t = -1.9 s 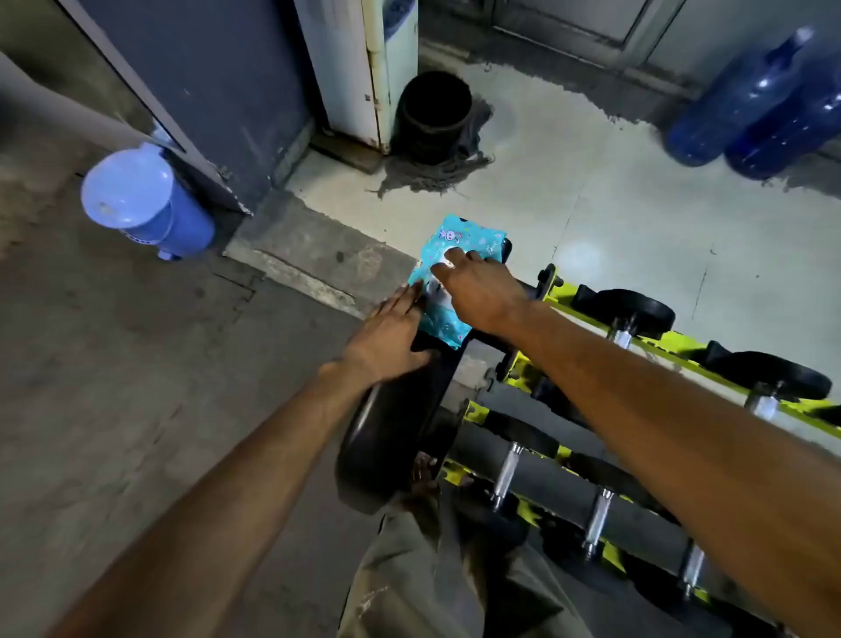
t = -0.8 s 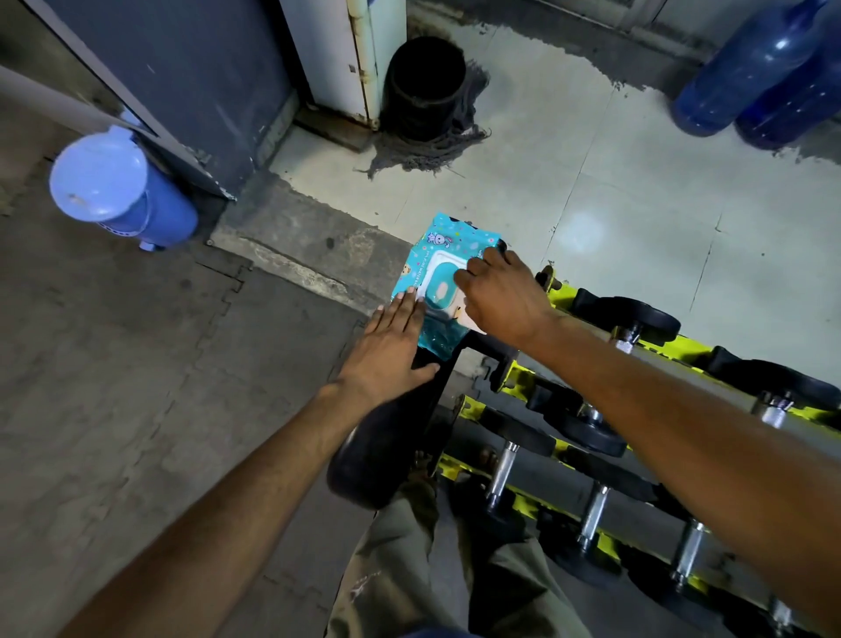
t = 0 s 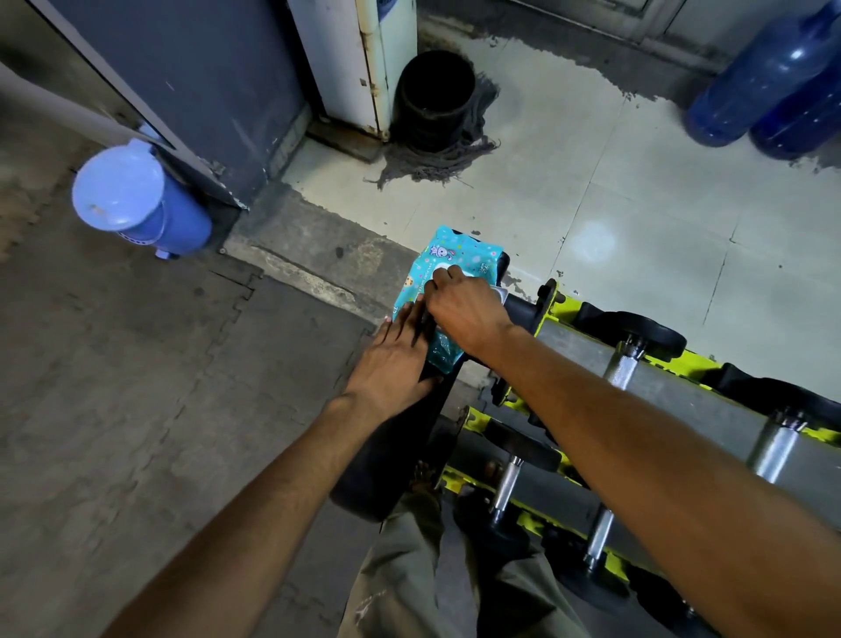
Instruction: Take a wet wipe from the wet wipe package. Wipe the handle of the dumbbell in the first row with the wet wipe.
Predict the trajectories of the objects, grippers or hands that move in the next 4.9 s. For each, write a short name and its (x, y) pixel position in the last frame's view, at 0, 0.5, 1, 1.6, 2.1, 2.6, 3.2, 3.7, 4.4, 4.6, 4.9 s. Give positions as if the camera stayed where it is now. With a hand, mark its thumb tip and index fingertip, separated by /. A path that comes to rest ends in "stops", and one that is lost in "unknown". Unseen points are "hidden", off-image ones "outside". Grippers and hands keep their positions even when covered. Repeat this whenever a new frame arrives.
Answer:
white wet wipe: hidden hidden hidden (465, 243) (633, 384) (727, 455) (713, 462) (656, 460) (619, 370) (596, 424) (577, 425)
left hand: (441, 372)/(425, 307) (431, 375)/(427, 304) (432, 377)/(428, 307) (430, 349)/(434, 301) (611, 375)/(617, 349) (716, 433)/(716, 428) (700, 460)/(698, 442) (642, 435)/(648, 439) (599, 525)/(604, 448) (596, 529)/(604, 453) (593, 532)/(599, 456)
right hand: (444, 303)/(438, 292) (439, 309)/(444, 282) (460, 305)/(453, 286) (499, 228)/(498, 231) (636, 379)/(650, 348) (771, 460)/(764, 447) (743, 460)/(748, 452) (670, 462)/(679, 440) (652, 382)/(612, 362) (613, 418)/(598, 420) (593, 426)/(578, 430)

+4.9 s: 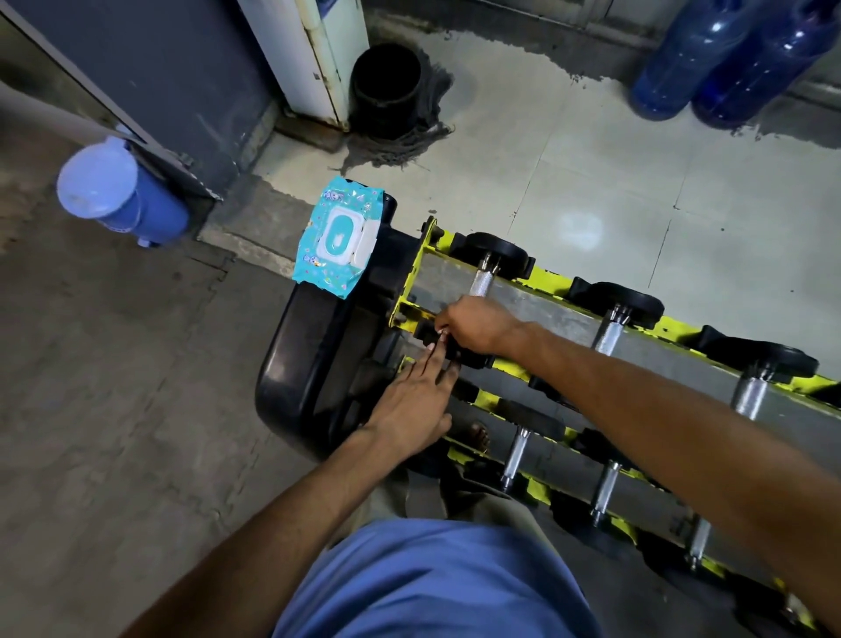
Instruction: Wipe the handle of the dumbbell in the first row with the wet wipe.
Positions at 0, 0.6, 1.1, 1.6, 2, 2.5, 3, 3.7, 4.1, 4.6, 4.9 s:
white wet wipe: (443, 332) (473, 323) (489, 284) (485, 279) (473, 275) (454, 301) (456, 305) (469, 337) (468, 331) (447, 330) (455, 326)
left hand: (448, 411)/(455, 351) (451, 409)/(453, 345) (445, 416)/(457, 347) (433, 406)/(453, 345) (434, 402)/(452, 343) (436, 396)/(450, 349) (443, 400)/(448, 353) (443, 416)/(451, 347) (449, 416)/(453, 346) (448, 418)/(451, 355) (439, 413)/(446, 356)
right hand: (454, 331)/(445, 336) (478, 328)/(474, 317) (485, 285)/(475, 285) (488, 283)/(485, 272) (490, 298)/(477, 272) (469, 305)/(465, 303) (468, 299)/(458, 296) (481, 350)/(467, 347) (486, 343)/(469, 342) (452, 330)/(447, 330) (448, 322)/(451, 318)

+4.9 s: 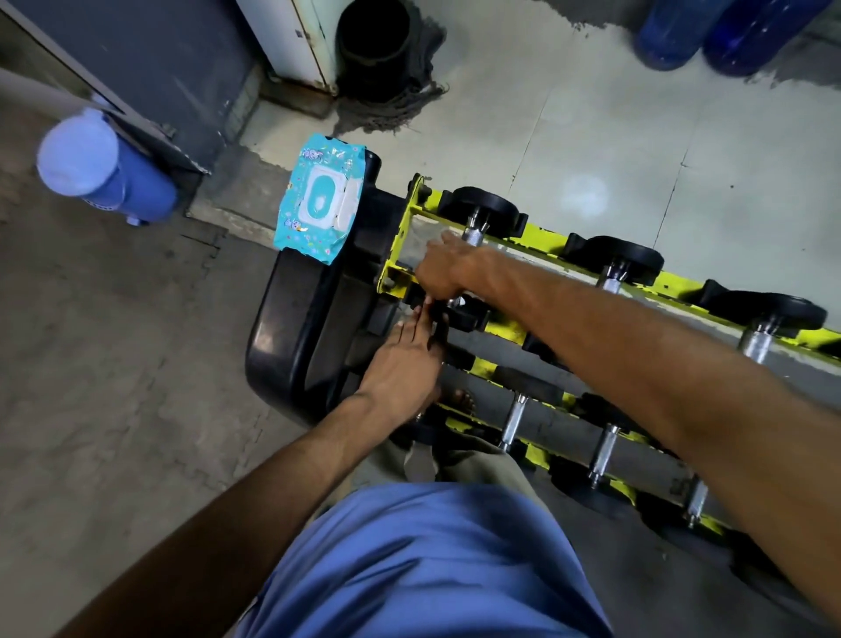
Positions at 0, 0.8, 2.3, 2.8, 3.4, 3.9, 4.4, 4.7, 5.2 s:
white wet wipe: (445, 287) (467, 277) (480, 255) (464, 249) (462, 222) (476, 231) (490, 239) (490, 242) (495, 235)
left hand: (429, 376)/(435, 318) (435, 378)/(441, 309) (434, 383)/(440, 309) (435, 384)/(440, 311) (435, 384)/(440, 309) (442, 387)/(441, 313) (435, 388)/(439, 310) stops
right hand: (437, 283)/(440, 279) (474, 290)/(473, 281) (483, 254)/(475, 258) (474, 278)/(468, 257) (497, 249)/(483, 242) (460, 236)/(450, 236) (489, 247)/(482, 241) (486, 256)/(481, 242) (495, 241)/(491, 235)

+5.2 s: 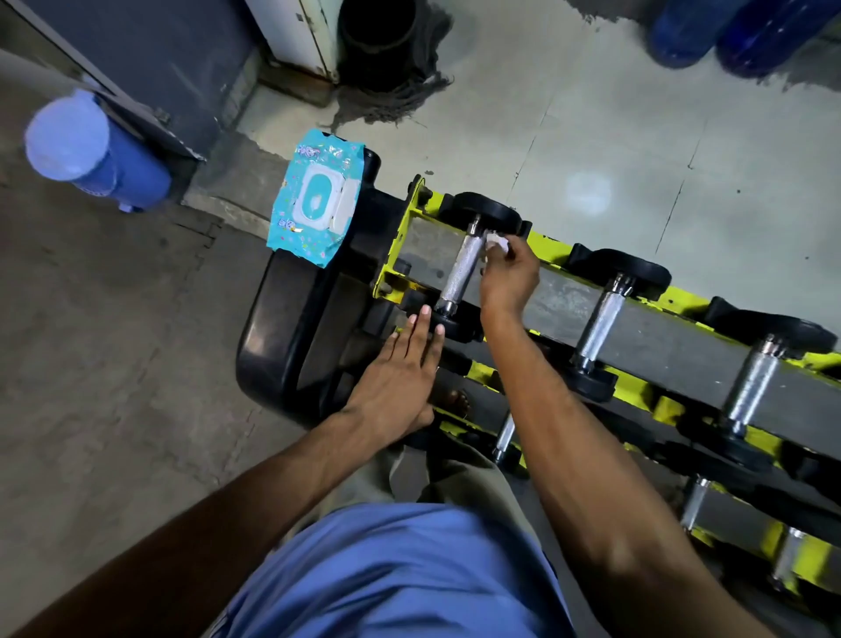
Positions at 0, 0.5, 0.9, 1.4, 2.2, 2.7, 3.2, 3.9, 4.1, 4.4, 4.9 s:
white wet wipe: (495, 242) (479, 264) (465, 281) (448, 303) (451, 302) (453, 304) (455, 306) (478, 256) (479, 253) (475, 240) hidden
left hand: (427, 403)/(436, 320) (430, 400)/(439, 321) (440, 385)/(436, 319) (433, 403)/(438, 320) (432, 404)/(437, 319) (430, 401)/(435, 321) (426, 404)/(438, 321) (425, 404)/(437, 319) (425, 402)/(433, 320) (427, 404)/(435, 320) (438, 400)/(441, 322)
right hand: (495, 249)/(491, 242) (461, 245)/(456, 244) (434, 297)/(437, 299) (455, 307)/(451, 303) (450, 308)/(460, 308) (432, 300)/(439, 300) (469, 309)/(471, 308) (484, 257)/(477, 242) (483, 255)/(481, 240) (482, 252)/(478, 237) (458, 242)/(457, 244)

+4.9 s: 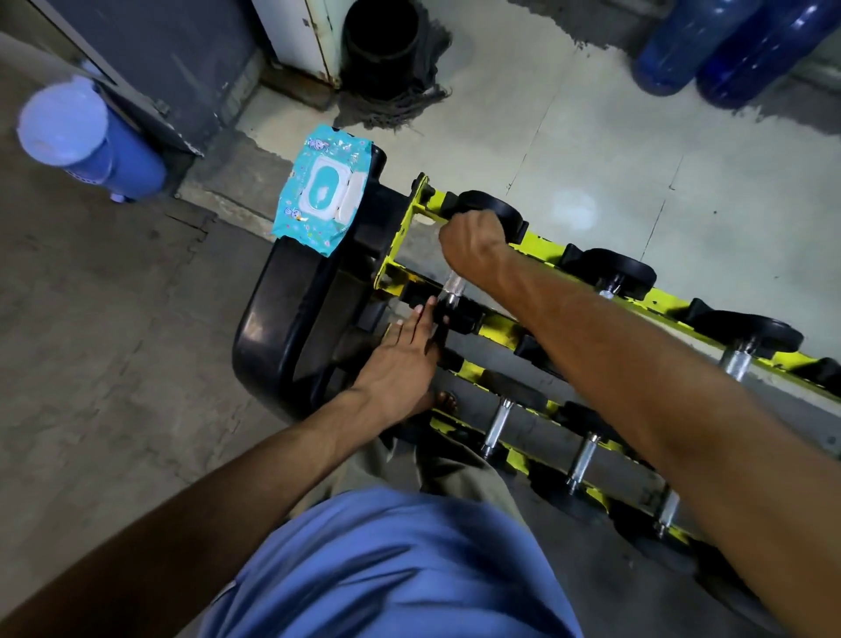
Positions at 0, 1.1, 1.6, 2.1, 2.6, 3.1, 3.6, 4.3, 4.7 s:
white wet wipe: hidden (481, 251) (458, 292) (536, 283) (466, 275) (424, 293) (433, 293) (448, 294) (462, 294)
left hand: (434, 388)/(440, 313) (403, 386)/(432, 309) (400, 371)/(429, 305) (442, 369)/(456, 308) (454, 380)/(446, 305) (446, 382)/(436, 325) (430, 390)/(434, 338) (418, 382)/(433, 320) (427, 373)/(432, 316)
right hand: (459, 238)/(457, 241) (484, 248)/(478, 245) (457, 300)/(458, 306) (540, 278)/(537, 274) (461, 277)/(464, 283) (439, 292)/(430, 287) (444, 293)/(437, 290) (462, 308)/(461, 306) (460, 311)/(455, 308)

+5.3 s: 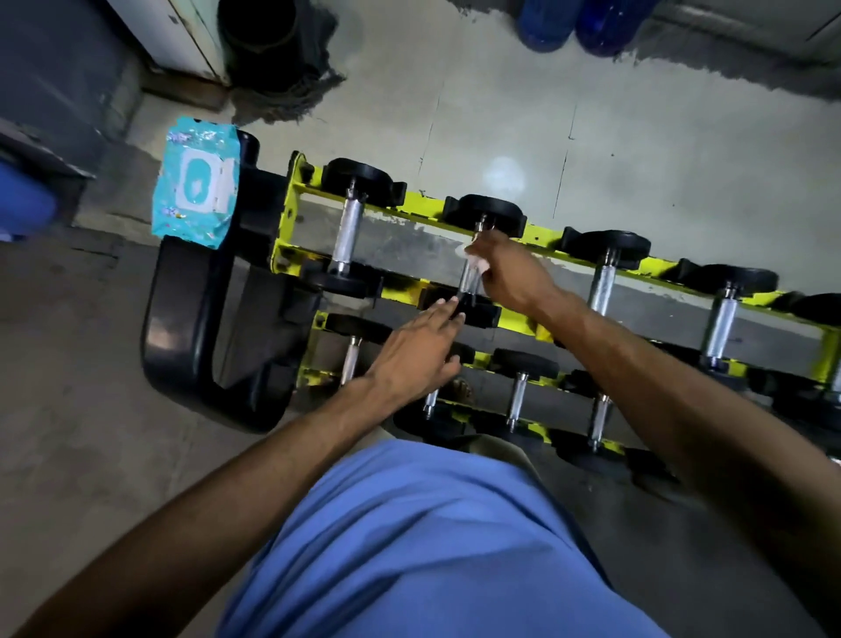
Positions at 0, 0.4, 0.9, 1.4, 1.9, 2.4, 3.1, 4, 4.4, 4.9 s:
white wet wipe: (476, 258) (476, 251) (460, 292) (479, 291) (471, 239) (488, 234) hidden hidden (486, 284) (493, 242)
left hand: (459, 353)/(461, 304) (477, 372)/(470, 316) (487, 376)/(476, 326) (475, 365)/(477, 311) (459, 361)/(476, 310) (454, 361)/(473, 310) (472, 369)/(478, 313) (472, 369)/(480, 312) (469, 370)/(476, 311) (464, 372)/(477, 314)
right hand: (495, 275)/(469, 255) (500, 246)/(479, 244) (468, 286)/(460, 287) (484, 303)/(484, 302) (489, 268)/(477, 248) (495, 242)/(493, 236) (484, 248)/(474, 247) (474, 299)/(468, 300) (491, 282)/(488, 285) (491, 254)/(493, 243)

